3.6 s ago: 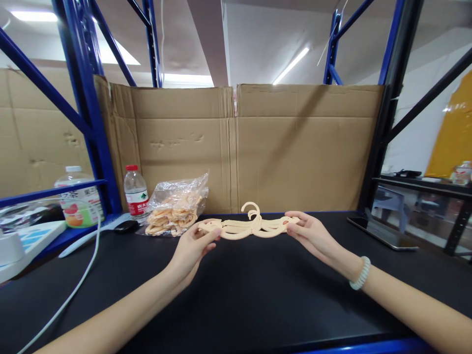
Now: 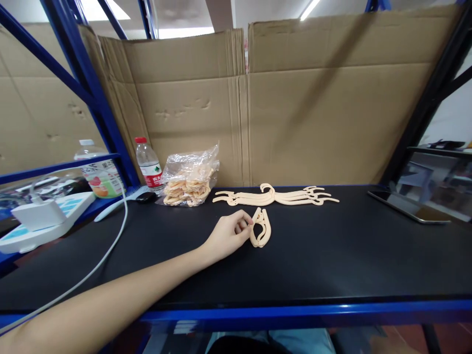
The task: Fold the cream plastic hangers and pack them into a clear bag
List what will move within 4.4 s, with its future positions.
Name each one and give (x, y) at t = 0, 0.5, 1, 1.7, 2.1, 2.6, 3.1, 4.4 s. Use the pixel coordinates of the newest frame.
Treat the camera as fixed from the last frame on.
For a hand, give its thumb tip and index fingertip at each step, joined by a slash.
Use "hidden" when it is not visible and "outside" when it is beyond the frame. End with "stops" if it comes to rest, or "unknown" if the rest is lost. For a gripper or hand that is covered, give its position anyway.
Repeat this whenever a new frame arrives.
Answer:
cream folding plastic hanger: (267, 201) (267, 201) (267, 201) (275, 189) (267, 193) (263, 188) (266, 187) (271, 217)
left hand: (252, 229)/(253, 228) (248, 226)/(251, 223) (235, 211)/(236, 201) (232, 204)/(222, 195) (245, 211)/(243, 197) (239, 202)/(236, 209) (240, 203)/(238, 210) (258, 212)/(253, 213)

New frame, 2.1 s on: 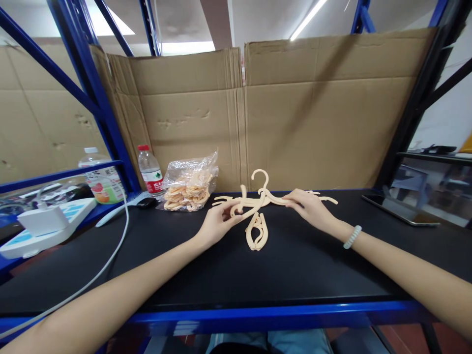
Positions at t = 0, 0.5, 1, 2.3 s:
cream folding plastic hanger: (264, 198) (260, 193) (263, 192) (267, 221)
left hand: (243, 216)/(241, 202) (237, 207)/(234, 214) (238, 207)/(236, 214) (255, 216)/(250, 217)
right hand: (288, 201)/(283, 202) (297, 194)/(294, 197) (306, 193)/(297, 194) (273, 217)/(263, 198)

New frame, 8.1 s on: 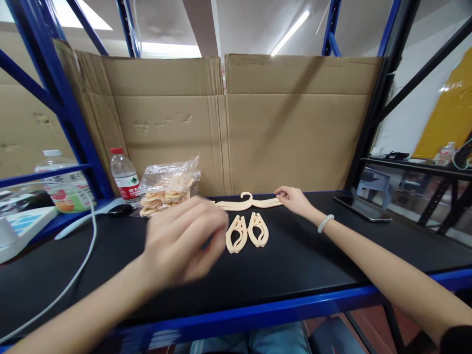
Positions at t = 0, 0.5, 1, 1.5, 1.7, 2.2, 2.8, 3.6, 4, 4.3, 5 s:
cream folding plastic hanger: (249, 205) (251, 207) (251, 202) (246, 200) (245, 200) (242, 196) (239, 198) (251, 212) (248, 225) (249, 226) (223, 222)
right hand: (278, 198)/(274, 196) (270, 209)/(270, 210) (273, 202)/(272, 205) (267, 204)/(262, 206) (269, 204)/(264, 205) (283, 199)/(275, 198) (271, 203)/(270, 195) (272, 193)/(267, 191) (251, 219)/(245, 209) (251, 220)/(246, 208) (255, 213)/(248, 211)

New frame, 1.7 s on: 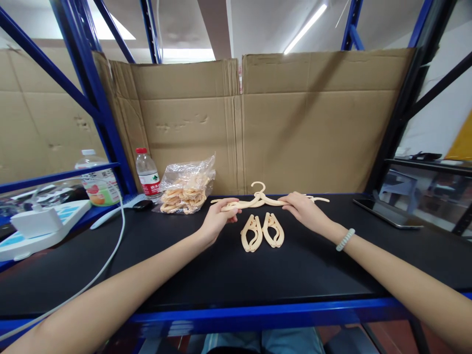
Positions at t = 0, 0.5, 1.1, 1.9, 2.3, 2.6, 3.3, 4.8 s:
cream folding plastic hanger: (260, 199) (257, 195) (254, 197) (267, 211) (264, 224) (266, 225) (239, 220) (240, 220)
left hand: (240, 210)/(240, 201) (237, 205)/(236, 201) (236, 208)/(237, 202) (245, 206)/(245, 205) (258, 219)/(257, 216) (260, 220)/(259, 216) (240, 208)/(236, 213) (258, 233)/(254, 212)
right hand: (284, 204)/(279, 204) (299, 199)/(290, 198) (286, 203)/(285, 195) (289, 193)/(283, 191) (268, 218)/(261, 208) (268, 219)/(262, 207) (272, 212)/(264, 210) (287, 205)/(279, 197)

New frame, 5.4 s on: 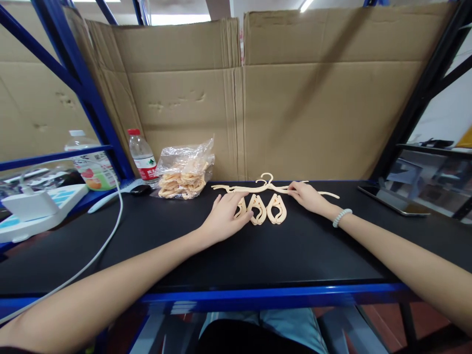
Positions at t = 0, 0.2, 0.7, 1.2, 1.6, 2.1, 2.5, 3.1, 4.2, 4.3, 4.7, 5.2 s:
cream folding plastic hanger: (268, 186) (275, 174) (267, 178) (259, 185) (254, 190) (256, 187) (254, 187) (257, 179) (263, 214) (264, 215) (264, 215) (269, 229)
left hand: (250, 212)/(249, 195) (248, 206)/(247, 192) (233, 195)/(224, 190) (229, 188)/(222, 187) (247, 208)/(251, 206) (244, 199)/(239, 194) (242, 198)/(235, 192) (238, 190)/(226, 184) (259, 207)/(256, 202) (259, 207)/(257, 200) (260, 208)/(260, 204) (267, 215)/(263, 216)
right hand: (289, 191)/(290, 194) (294, 183)/(295, 184) (291, 186)/(287, 187) (287, 190)/(283, 191) (282, 199)/(277, 201) (289, 193)/(284, 195) (287, 190)/(282, 184) (288, 188)/(287, 187) (267, 211)/(264, 187) (268, 211)/(264, 187) (268, 212)/(264, 187) (266, 210)/(261, 201)

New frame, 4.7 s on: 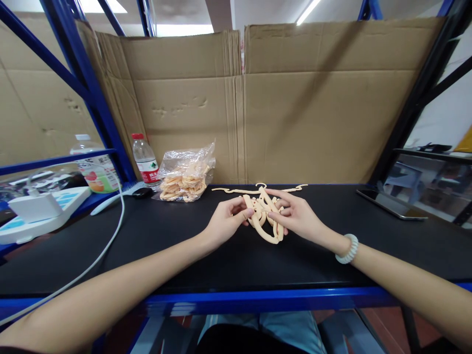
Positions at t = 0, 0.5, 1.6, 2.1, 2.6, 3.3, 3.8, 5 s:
cream folding plastic hanger: (264, 217) (268, 231) (298, 212) stops
cream folding plastic hanger: (263, 190) (263, 190) (263, 190) (263, 190) (268, 189) (254, 194) (255, 204) (259, 181)
left hand: (260, 211)/(260, 206) (266, 218)/(263, 218) (247, 203)/(243, 198) (244, 205)/(244, 199) (242, 204)/(243, 199) (228, 194)/(222, 193) (234, 201)/(220, 192) (238, 200)/(235, 191)
right hand: (268, 215)/(264, 190) (266, 212)/(261, 204) (295, 205)/(289, 202) (300, 193)/(288, 187) (294, 192)/(293, 195) (294, 194)/(293, 197) (294, 199)/(294, 202) (300, 182)/(297, 184)

